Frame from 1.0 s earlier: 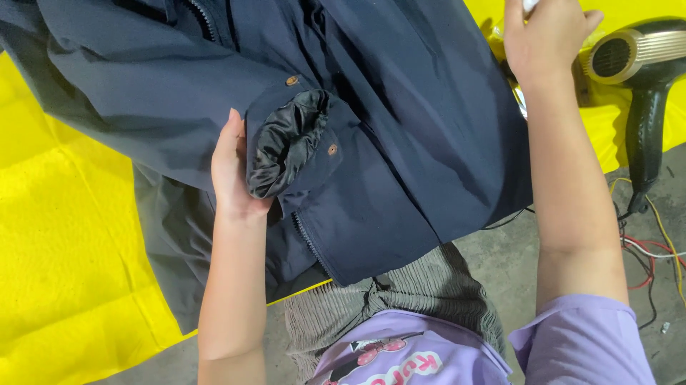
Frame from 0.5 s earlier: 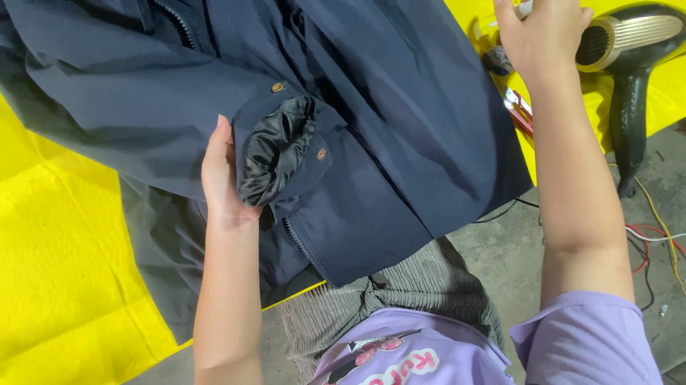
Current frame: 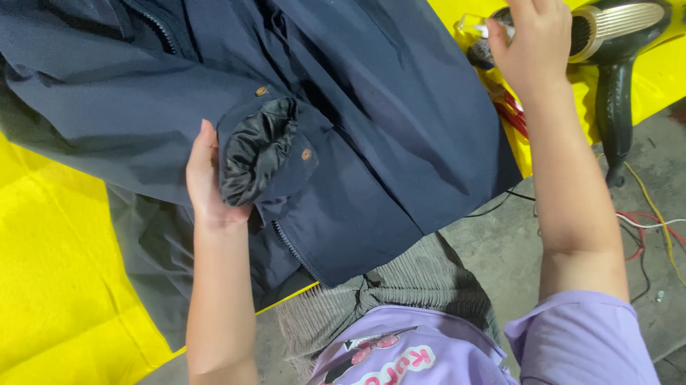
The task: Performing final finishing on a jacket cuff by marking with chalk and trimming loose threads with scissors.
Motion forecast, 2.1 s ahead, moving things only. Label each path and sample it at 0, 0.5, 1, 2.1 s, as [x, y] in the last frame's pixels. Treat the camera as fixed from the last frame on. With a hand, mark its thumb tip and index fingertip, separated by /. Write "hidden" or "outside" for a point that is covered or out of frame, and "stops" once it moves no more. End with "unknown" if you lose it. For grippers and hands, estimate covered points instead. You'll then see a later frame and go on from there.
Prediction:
navy blue jacket: [287, 128] [263, 132] [266, 130] [255, 147]
small clear bottle with white cap: [482, 28] [472, 27] [468, 37] [468, 37]
blue marking tool with gray tip: [482, 53] [482, 53] [540, 8] [354, 121]
left hand: [205, 125]/[245, 111] [184, 138]/[234, 131] [169, 143]/[224, 103] [271, 155]/[311, 124]
right hand: [491, 18]/outside [479, 55]/[484, 37] [534, 10]/outside [359, 112]/[365, 107]

